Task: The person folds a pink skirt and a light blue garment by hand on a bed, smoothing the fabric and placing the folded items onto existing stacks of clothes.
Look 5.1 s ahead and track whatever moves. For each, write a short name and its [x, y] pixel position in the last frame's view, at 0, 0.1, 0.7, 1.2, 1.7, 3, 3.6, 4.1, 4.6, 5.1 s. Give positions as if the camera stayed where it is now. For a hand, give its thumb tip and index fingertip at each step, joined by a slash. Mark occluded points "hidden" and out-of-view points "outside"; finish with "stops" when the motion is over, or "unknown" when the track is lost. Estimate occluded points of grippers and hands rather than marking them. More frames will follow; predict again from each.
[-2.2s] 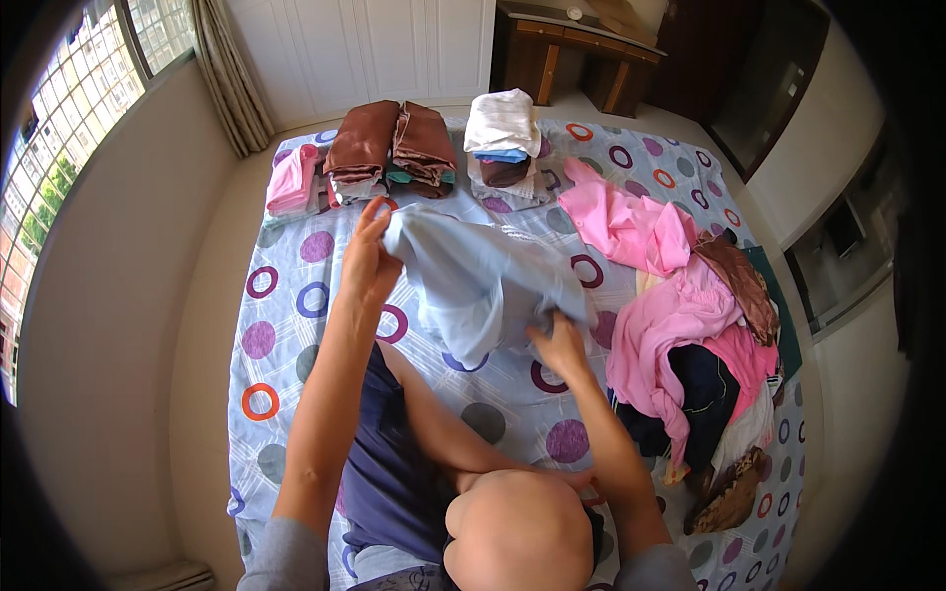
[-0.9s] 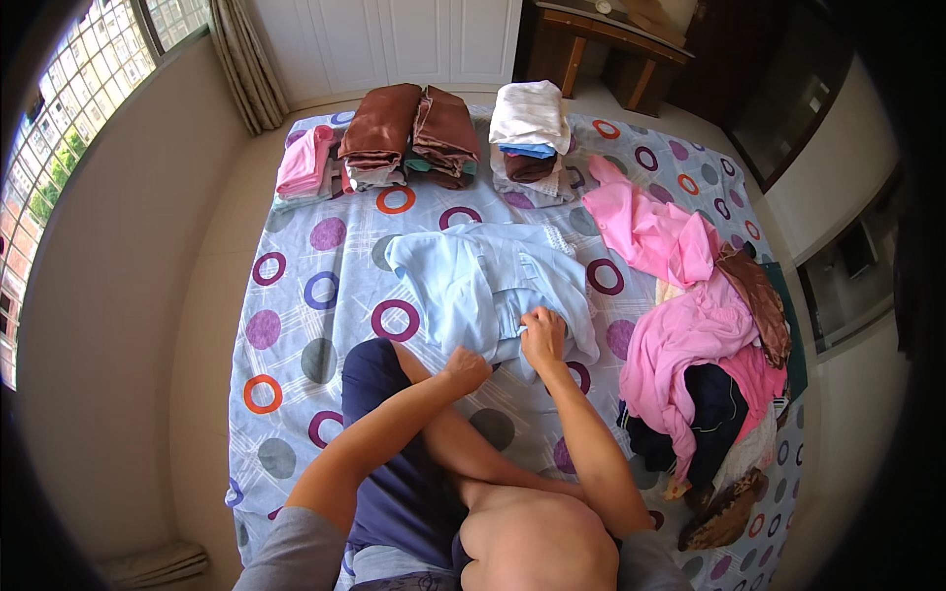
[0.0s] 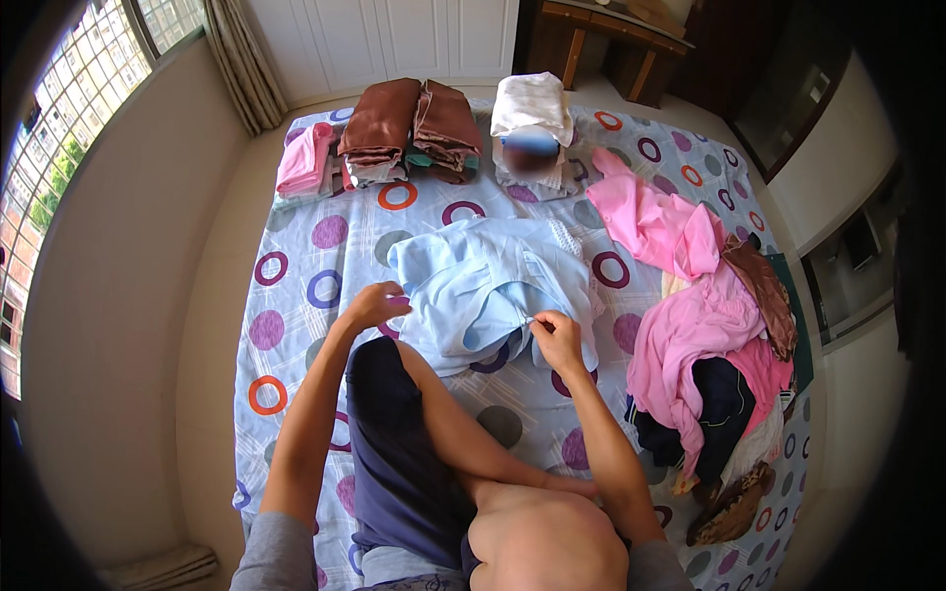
light blue dress with lace hem: [492, 284] [497, 285] [503, 279] [500, 284] [496, 287] [521, 232] [488, 354] [531, 285] [707, 116] [529, 362]
left hand: [410, 314]/[403, 296] [444, 337]/[448, 298] [436, 330]/[431, 323] [396, 314]/[393, 305] [375, 317]/[371, 309] [323, 144]/[348, 82] [327, 374]/[346, 365] [434, 204]/[431, 183] outside [383, 426]/[401, 420]
right hand: [532, 323]/[536, 321] [532, 321]/[535, 320] [544, 341]/[548, 322] [548, 341]/[569, 322] [598, 311]/[593, 308] [693, 202]/[688, 174] [611, 429]/[594, 415] [669, 260]/[671, 247] unknown

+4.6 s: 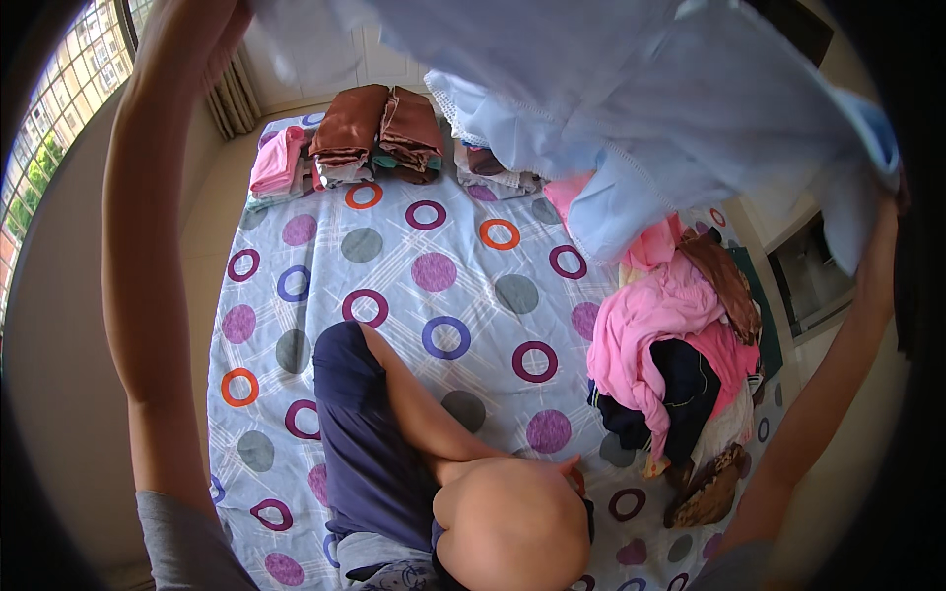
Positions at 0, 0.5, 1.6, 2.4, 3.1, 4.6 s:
light blue dress with lace hem: [621, 96] [486, 339] [498, 295] [483, 270] [493, 282] [451, 300]
left hand: outside [352, 403]/[369, 398] [411, 327]/[404, 314] [376, 259]/[374, 259] [372, 243]/[382, 214] [375, 366]/[376, 366]

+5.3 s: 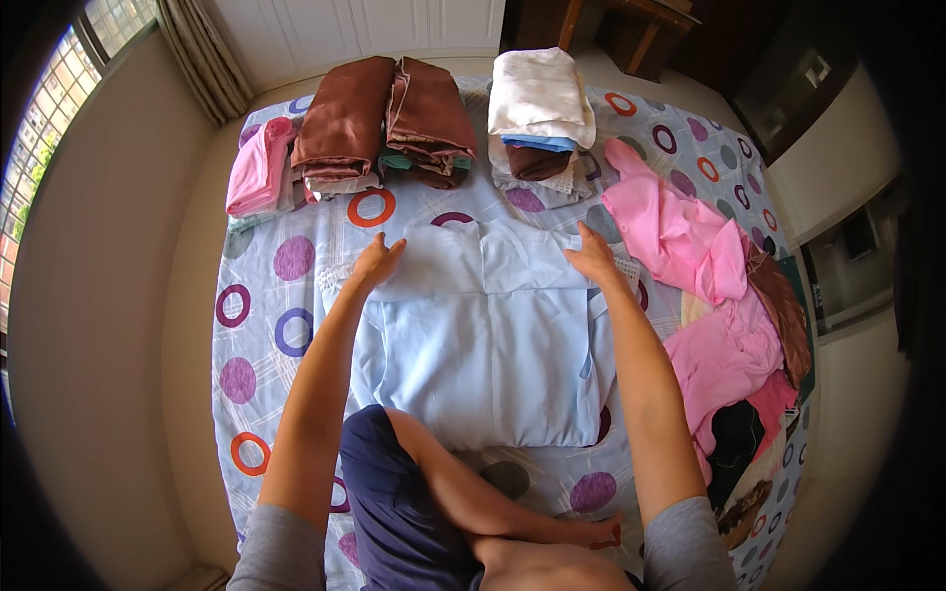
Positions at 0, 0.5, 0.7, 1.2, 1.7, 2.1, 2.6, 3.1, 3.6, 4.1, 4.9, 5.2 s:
left hand: [410, 242]/[380, 233] [415, 233]/[408, 222] [414, 323]/[419, 315] [435, 333]/[419, 306] [484, 349]/[470, 345] [500, 399]/[499, 382] [420, 334]/[405, 295] [467, 352]/[482, 316] [455, 359]/[492, 348] [448, 328]/[440, 284] [377, 298]/[374, 288] [370, 311]/[367, 280]
right hand: [567, 251]/[582, 223] [572, 247]/[577, 240] [594, 305]/[596, 301] [553, 319]/[569, 303] [515, 381]/[511, 372] [523, 352]/[516, 343] [509, 345]/[502, 327] [495, 392]/[493, 377] [529, 367]/[523, 353] [477, 332]/[486, 299] [421, 284]/[428, 270] [409, 289]/[406, 273]

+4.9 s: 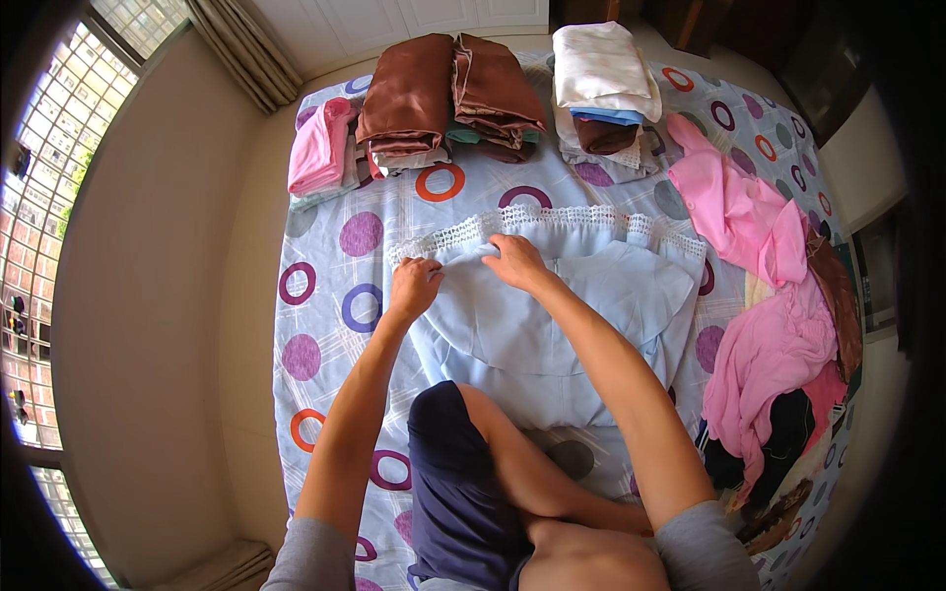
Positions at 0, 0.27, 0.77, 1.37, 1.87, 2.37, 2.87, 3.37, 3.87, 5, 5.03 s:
light blue dress with lace hem: [540, 315] [533, 315] [537, 316] [557, 313] [558, 317] [560, 316] [542, 311] stops
left hand: [442, 273]/[439, 264] [436, 286]/[432, 255] [450, 319]/[459, 313] [493, 281]/[472, 263] [607, 264]/[611, 255] [616, 264]/[608, 222] [577, 340]/[577, 283] [524, 336]/[530, 282] [498, 316]/[490, 269] [485, 347]/[476, 313] [510, 360]/[503, 323]
right hand: [488, 258]/[494, 244] [477, 263]/[472, 248] [510, 257]/[497, 239] [632, 269]/[651, 238] [636, 297]/[646, 291] [669, 302]/[665, 296] [589, 294]/[600, 263] [566, 303]/[576, 266] [634, 284]/[648, 259] [645, 371]/[656, 366] [642, 371]/[651, 365]

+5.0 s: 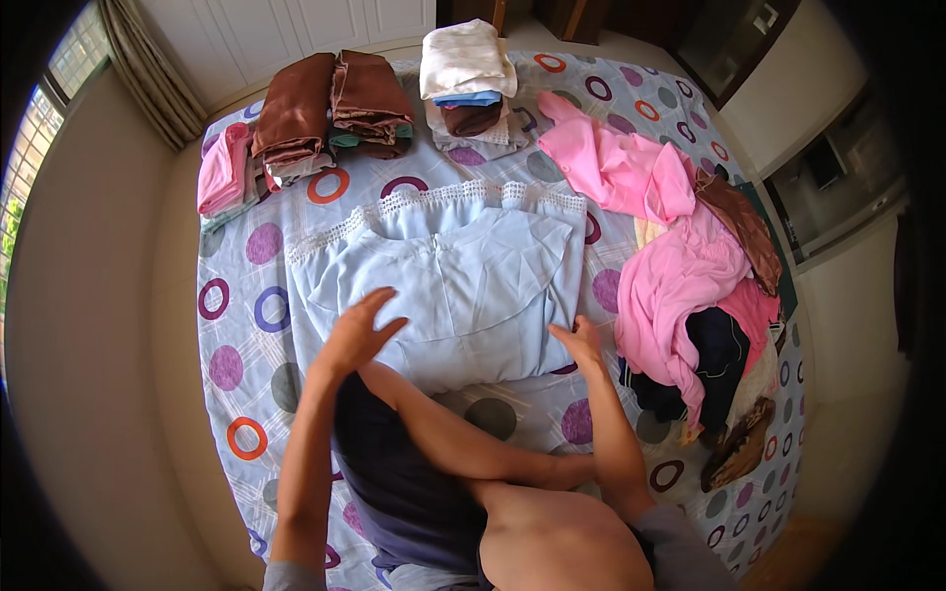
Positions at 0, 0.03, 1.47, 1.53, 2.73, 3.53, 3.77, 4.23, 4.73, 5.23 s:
light blue dress with lace hem: [443, 285] [441, 286] [401, 283] [394, 281] [398, 282] [379, 288] [378, 286] [361, 288] [375, 282] [375, 282]
left hand: [381, 318]/[370, 290] [406, 326]/[395, 295] [421, 287]/[410, 258] [418, 289]/[406, 256] [396, 233]/[405, 243] [317, 279]/[327, 276] [299, 268]/[307, 268] [287, 252]/[284, 252] [344, 274]/[319, 247] [344, 286]/[326, 256]
right hand: [553, 327]/[565, 323] [549, 328]/[560, 322] [453, 304]/[454, 306] [480, 288]/[491, 290] [443, 366]/[430, 331] [394, 391]/[376, 375] [403, 395]/[385, 378] [398, 396]/[379, 383] [395, 358]/[384, 345] [429, 386]/[409, 375]

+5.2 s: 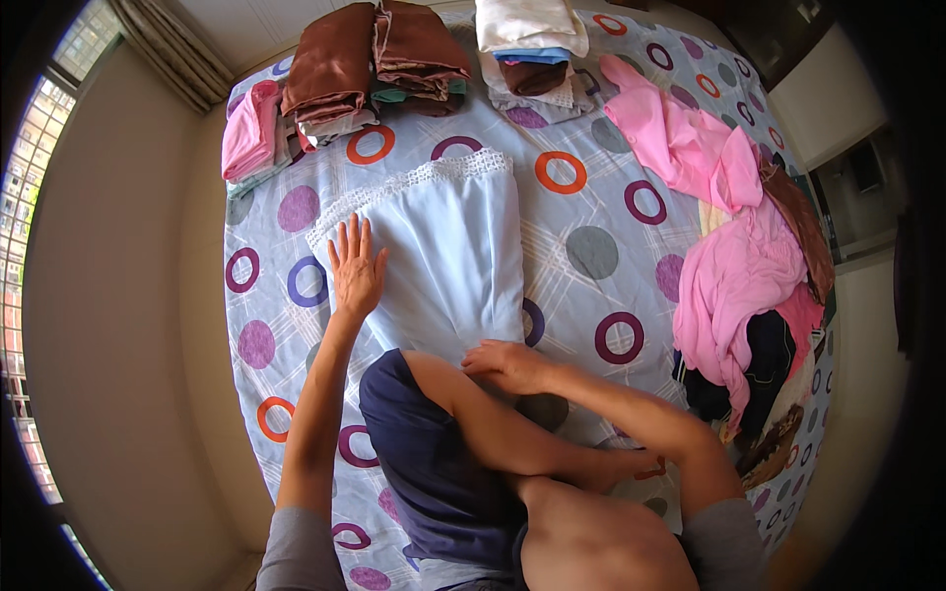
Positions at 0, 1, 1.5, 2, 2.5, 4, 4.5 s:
light blue dress with lace hem: [432, 263] [439, 268] [429, 267] [435, 266] [431, 269] [631, 214] [533, 255]
left hand: [393, 256]/[372, 222] [449, 396]/[457, 362] [454, 401]/[461, 371] [443, 393]/[449, 366] [439, 398]/[445, 374] [495, 214]/[521, 208] [386, 260]/[403, 255]
right hand: [482, 371]/[462, 358] [518, 381]/[522, 336] [517, 363]/[510, 334] [514, 364]/[516, 333] [521, 357]/[513, 332] [592, 293]/[590, 272] [445, 339]/[436, 344]

